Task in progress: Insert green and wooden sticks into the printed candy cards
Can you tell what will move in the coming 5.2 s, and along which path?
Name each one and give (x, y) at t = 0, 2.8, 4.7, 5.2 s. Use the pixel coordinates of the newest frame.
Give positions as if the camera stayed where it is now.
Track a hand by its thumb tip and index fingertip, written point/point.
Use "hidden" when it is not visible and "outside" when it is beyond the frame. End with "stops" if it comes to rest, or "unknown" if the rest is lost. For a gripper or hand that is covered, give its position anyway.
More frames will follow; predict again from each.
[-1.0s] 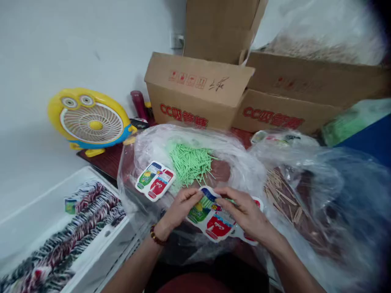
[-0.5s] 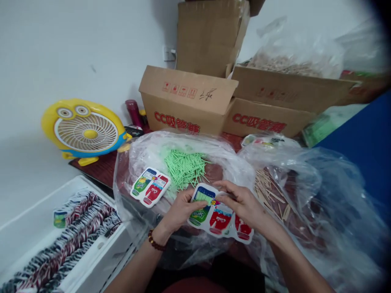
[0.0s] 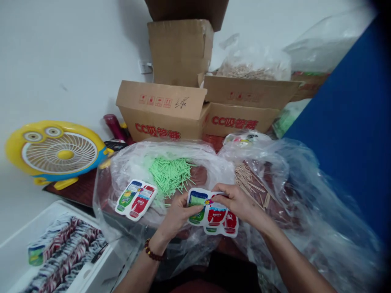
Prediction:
printed cola candy card pouch: (207, 208) (244, 256) (239, 268) (244, 270)
left hand: (204, 207)/(204, 200) (250, 254)/(242, 250) (244, 266)/(242, 261) (248, 270)/(243, 262)
right hand: (213, 198)/(212, 200) (248, 250)/(248, 250) (246, 182)/(245, 185) (258, 192)/(255, 194)

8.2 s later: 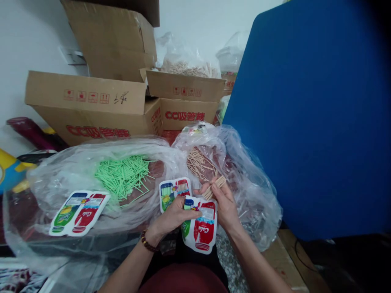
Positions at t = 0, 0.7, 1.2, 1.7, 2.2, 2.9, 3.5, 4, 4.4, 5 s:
printed cola candy card pouch: (200, 224) (198, 208) (205, 182) (201, 195) (186, 201) (175, 207) (173, 206) (167, 208) (171, 201) (172, 202)
bunch of wooden sticks: (214, 188) (210, 187) (210, 186) (211, 184) (196, 193) (184, 197) (181, 199) (176, 197) (182, 194) (184, 194)
left hand: (202, 215)/(203, 211) (205, 201)/(204, 199) unknown
right hand: (213, 185)/(212, 182) (211, 185)/(206, 176) (208, 191)/(206, 179) (215, 195)/(212, 186) (192, 199)/(190, 191) (181, 206)/(181, 197) (177, 208)/(176, 199) (177, 204)/(179, 205) (176, 201)/(175, 195) (178, 202)/(177, 195)

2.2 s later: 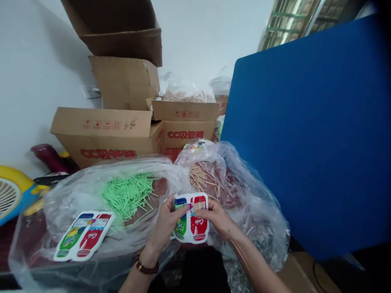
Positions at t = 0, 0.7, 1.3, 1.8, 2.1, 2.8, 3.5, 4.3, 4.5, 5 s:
printed cola candy card pouch: (191, 217) (180, 224) (178, 223) (172, 226) (175, 219) (176, 219) (179, 215) (180, 213) (178, 218) (178, 218)
bunch of wooden sticks: (200, 208) (188, 213) (185, 216) (181, 215) (186, 211) stops
left hand: (190, 206)/(185, 202) (186, 216)/(185, 211) (183, 220)/(181, 218) (166, 221)/(163, 210) (168, 214)/(168, 207) (170, 214)/(171, 207) (168, 209)/(165, 199) (177, 228)/(186, 214) (178, 227)/(184, 217) (161, 235)/(163, 221)
right hand: (196, 213)/(194, 206) (186, 220)/(185, 212) (182, 223)/(181, 215) (181, 221)/(183, 222) (181, 218)/(180, 211) (182, 217)/(181, 212) (191, 212)/(191, 209) (197, 215)/(195, 209) (300, 189)/(299, 184) (190, 218)/(189, 223)

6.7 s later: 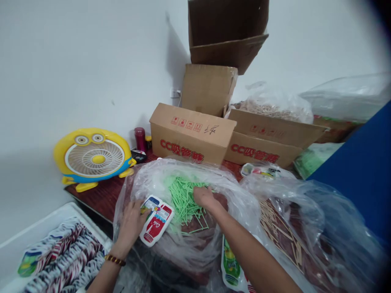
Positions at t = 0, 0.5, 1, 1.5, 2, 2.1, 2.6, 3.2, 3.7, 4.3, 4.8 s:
printed cola candy card pouch: (153, 220) (152, 220) (149, 216) (149, 218) (155, 224) (155, 227) (159, 244) (163, 251) outside outside outside
bunch of green sticks: hidden (197, 203) (197, 217) (200, 216) (201, 216) (197, 215) (196, 219) (201, 225) (222, 238) (286, 252) (281, 265)
left hand: (148, 207)/(145, 202) (144, 204)/(144, 205) (141, 203)/(140, 204) (141, 206)/(140, 203) (151, 211)/(146, 208) (150, 212)/(145, 209) (154, 226)/(151, 222) (158, 233)/(155, 230) (215, 254)/(208, 257) (246, 276)/(241, 288) (255, 277)/(254, 278)

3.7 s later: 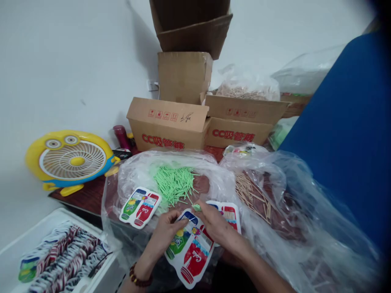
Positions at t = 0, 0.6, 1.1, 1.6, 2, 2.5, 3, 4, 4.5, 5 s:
printed cola candy card pouch: (190, 248) (218, 261) (229, 256) (229, 245) (226, 231) (229, 228) (227, 227) (227, 231) (225, 230) (221, 240)
bunch of green sticks: (196, 208) (240, 205) (236, 215) (222, 226) (219, 224) (219, 218) (218, 217) (218, 220) (214, 220) hidden
left hand: (190, 220)/(186, 224) (212, 229)/(210, 239) (220, 229)/(221, 231) (220, 218)/(220, 218) (217, 213)/(220, 212) (224, 223)/(224, 214) (225, 226)/(224, 218) (224, 228)/(223, 220) (225, 232)/(222, 219) (227, 232)/(221, 219)
right hand: (194, 212)/(193, 216) (239, 201)/(236, 198) (234, 217)/(228, 211) (231, 224)/(220, 204) (230, 218)/(223, 217) (230, 211)/(226, 212) (233, 214)/(233, 215) (234, 215)/(235, 216) (232, 216)/(233, 218) (227, 222)/(228, 224)

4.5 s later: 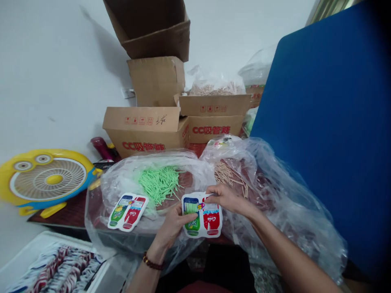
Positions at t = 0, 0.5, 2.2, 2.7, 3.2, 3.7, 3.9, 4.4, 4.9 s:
printed cola candy card pouch: (202, 215) (200, 224) (192, 223) (192, 224) (193, 225) (193, 225) (193, 225) (196, 224) (200, 226)
left hand: (198, 215)/(198, 206) (201, 215)/(198, 206) (194, 212)/(193, 214) (195, 213)/(194, 214) (195, 214)/(195, 214) (195, 214)/(195, 215) (195, 214)/(195, 215) (199, 214)/(198, 215) (202, 215)/(203, 215)
right hand: (206, 201)/(208, 203) (202, 208)/(203, 209) (224, 174)/(224, 177) (230, 176)/(228, 180) unknown

